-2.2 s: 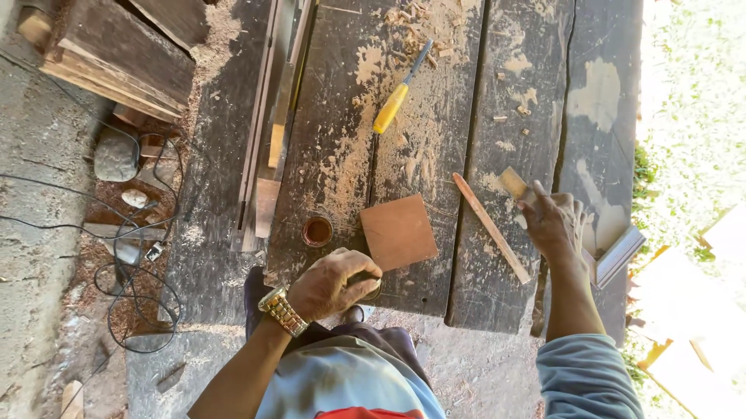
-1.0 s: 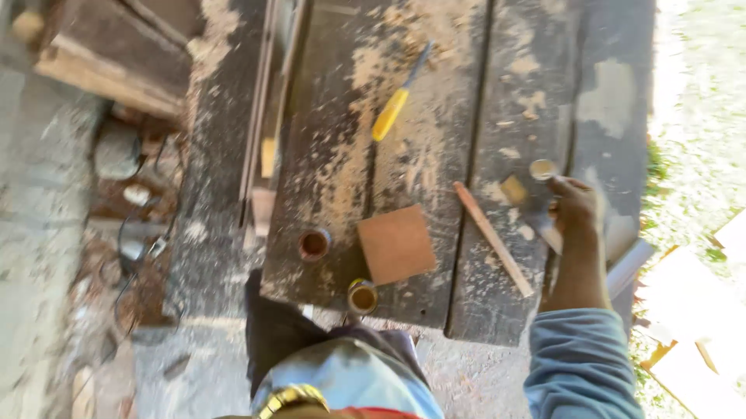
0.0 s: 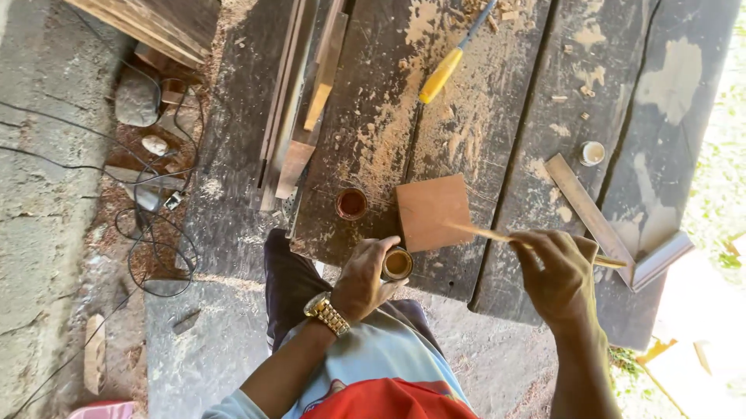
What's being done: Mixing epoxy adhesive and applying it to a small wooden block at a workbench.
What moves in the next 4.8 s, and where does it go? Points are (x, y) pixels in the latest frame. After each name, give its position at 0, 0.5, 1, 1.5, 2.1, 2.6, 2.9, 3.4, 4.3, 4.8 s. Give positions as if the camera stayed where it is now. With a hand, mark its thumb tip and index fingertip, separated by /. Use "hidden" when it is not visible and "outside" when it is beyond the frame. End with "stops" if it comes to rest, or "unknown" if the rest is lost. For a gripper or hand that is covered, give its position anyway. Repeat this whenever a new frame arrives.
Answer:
small yellow epoxy can: (396, 264) (403, 241) (422, 216) (421, 226) (414, 219) (426, 207) (432, 199) (428, 198) (423, 208) (418, 209)
flat wooden mixing stick: hidden hidden (660, 234) (658, 232) (618, 276) (584, 278) (568, 273) (557, 291) (584, 290) (585, 279)
left hand: (403, 284)/(393, 237) (418, 268)/(414, 224) (427, 252)/(424, 231) (416, 253)/(420, 223) (397, 239)/(413, 201) (425, 226)/(423, 183) (443, 215)/(424, 178) (442, 208)/(418, 177) (436, 213)/(431, 185) (439, 186)/(412, 190)
right hand: (514, 242)/(517, 236) (498, 263)/(478, 242) (478, 233)/(477, 217) (472, 230)/(466, 227) (469, 248)/(471, 249) (467, 267)/(464, 264) (463, 280)/(462, 266) (452, 284)/(446, 261) (469, 278)/(464, 266) (459, 246)/(457, 234)

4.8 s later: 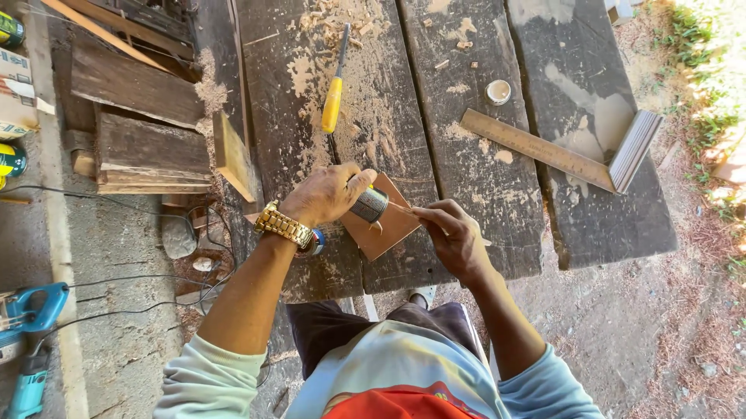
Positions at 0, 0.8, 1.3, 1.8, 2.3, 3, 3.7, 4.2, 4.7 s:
small yellow epoxy can: (367, 203) (358, 206) (362, 205) (356, 199) (354, 196) (350, 194) (353, 194) (350, 199) (342, 201)
flat wooden mixing stick: (441, 225) (443, 202) (438, 231) (436, 235) (436, 236) (434, 239) (425, 247) (424, 260) (421, 256)
left hand: (372, 175)/(358, 187) (364, 177)/(355, 186) (366, 182)/(356, 184) (359, 183)/(350, 181) (358, 184)/(346, 180) (351, 185)/(341, 177) (362, 196)/(348, 178) (357, 209)/(352, 169) (334, 213)/(349, 179)
right hand: (423, 220)/(416, 210) (431, 226)/(404, 210) (428, 236)/(414, 225) (431, 237)/(420, 227) (431, 239)/(421, 228) (429, 241)/(430, 239) (418, 250)/(404, 239) (415, 264)/(403, 252) (421, 257)/(416, 245)

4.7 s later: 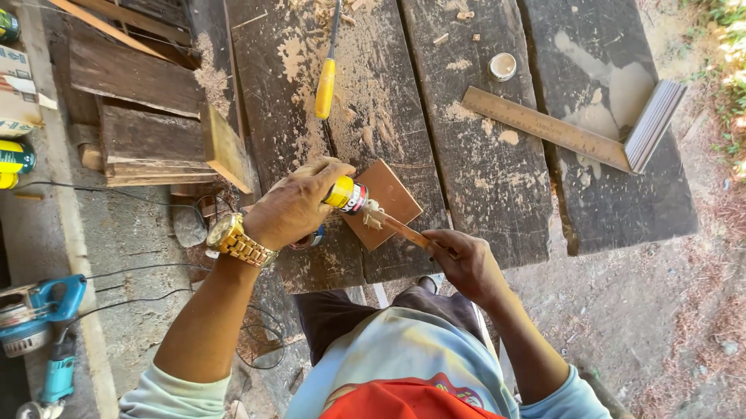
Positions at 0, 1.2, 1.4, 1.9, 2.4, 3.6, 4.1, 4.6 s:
flat wooden mixing stick: (431, 247) (415, 252) (415, 251) (414, 264) (422, 260) (434, 253) (436, 250) (421, 244)
left hand: (337, 207)/(350, 171) (339, 220)/(356, 181) (343, 220)/(353, 183) (342, 210)/(353, 182) (344, 218)/(349, 178) (354, 223)/(366, 185) (340, 182)/(348, 180) (329, 164)/(328, 191)
right hand: (431, 248)/(426, 236) (401, 244)/(399, 234) (402, 244)/(395, 239) (409, 249)/(396, 248) (413, 252)/(406, 247) (428, 259)/(418, 247) (428, 254)/(422, 241) (420, 250)/(412, 234)

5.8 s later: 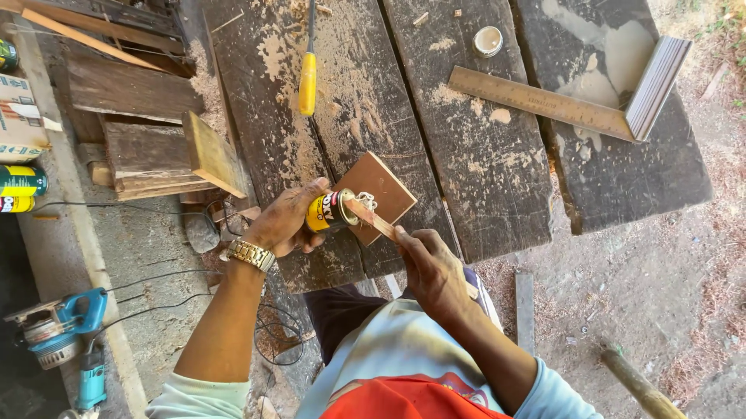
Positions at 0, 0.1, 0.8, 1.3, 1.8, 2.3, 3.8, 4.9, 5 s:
small yellow epoxy can: (331, 211) (331, 210) (332, 210) (334, 215) (333, 216) (326, 213) (355, 227) (322, 221) (324, 216)
flat wooden mixing stick: (410, 247) (408, 246) (426, 251) (428, 240) (457, 231) (434, 233) (422, 243) (405, 251) (412, 246)
left hand: (321, 179)/(333, 204) (321, 179)/(330, 207) (323, 184)/(329, 198) (318, 188)/(334, 200) (313, 190)/(335, 200) (307, 190)/(329, 200) (346, 197)/(353, 224) (303, 196)/(335, 199) (303, 194)/(326, 192)
right hand: (399, 250)/(395, 230) (400, 250)/(397, 230) (426, 254)/(418, 239) (426, 246)/(417, 228) (441, 230)/(432, 219) (432, 240)/(424, 225) (399, 246)/(385, 240) (411, 255)/(399, 241) (416, 252)/(404, 237)

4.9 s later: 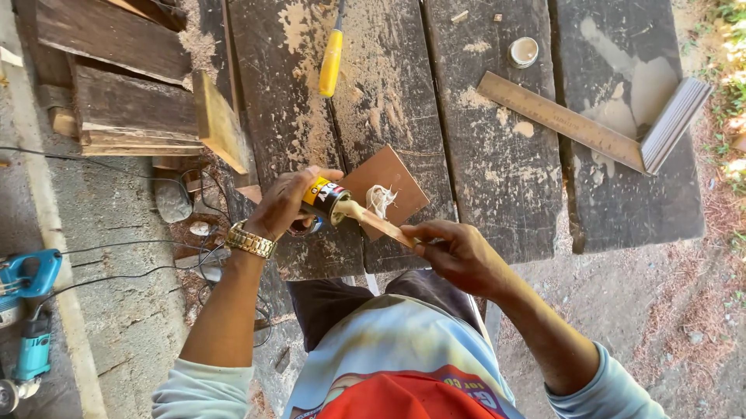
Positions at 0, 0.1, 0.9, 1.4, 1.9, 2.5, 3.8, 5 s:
small yellow epoxy can: (326, 199) (329, 194) (362, 182) (366, 178) (372, 181) (371, 180) (360, 197) (347, 194)
flat wooden mixing stick: (410, 243) (419, 239) (448, 238) (459, 227) (458, 213) (470, 212) (460, 201) (417, 248)
left hand: (311, 169)/(341, 178) (312, 168)/(332, 169) (373, 173)/(353, 144) (375, 171)/(355, 140) (386, 182)/(368, 146) (380, 182)/(362, 147) (353, 214)/(367, 179) (337, 215)/(348, 188)
right hand: (417, 248)/(405, 233) (422, 245)/(411, 229) (443, 240)/(430, 224) (447, 233)/(434, 216) (456, 228)/(427, 208) (454, 222)/(434, 212) (443, 201)/(436, 190) (404, 248)/(401, 235)

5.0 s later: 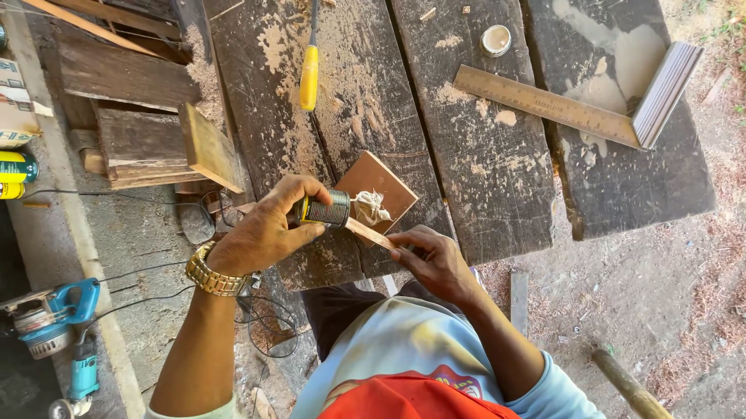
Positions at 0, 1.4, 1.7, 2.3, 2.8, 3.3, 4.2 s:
flat wooden mixing stick: (406, 253) (378, 265) (378, 266) (386, 274) (416, 270) (447, 239) (465, 242)
left hand: (319, 229)/(325, 202) (308, 205)/(304, 200) (309, 204)/(302, 201) (328, 208)/(318, 202) (315, 209)/(307, 194) (342, 209)/(339, 190) (296, 197)/(326, 191)
right hand: (393, 254)/(390, 241) (369, 262)/(365, 254) (369, 261)/(366, 256) (382, 263)/(375, 262) (410, 254)/(403, 255) (440, 237)/(434, 230) (458, 244)/(461, 239)

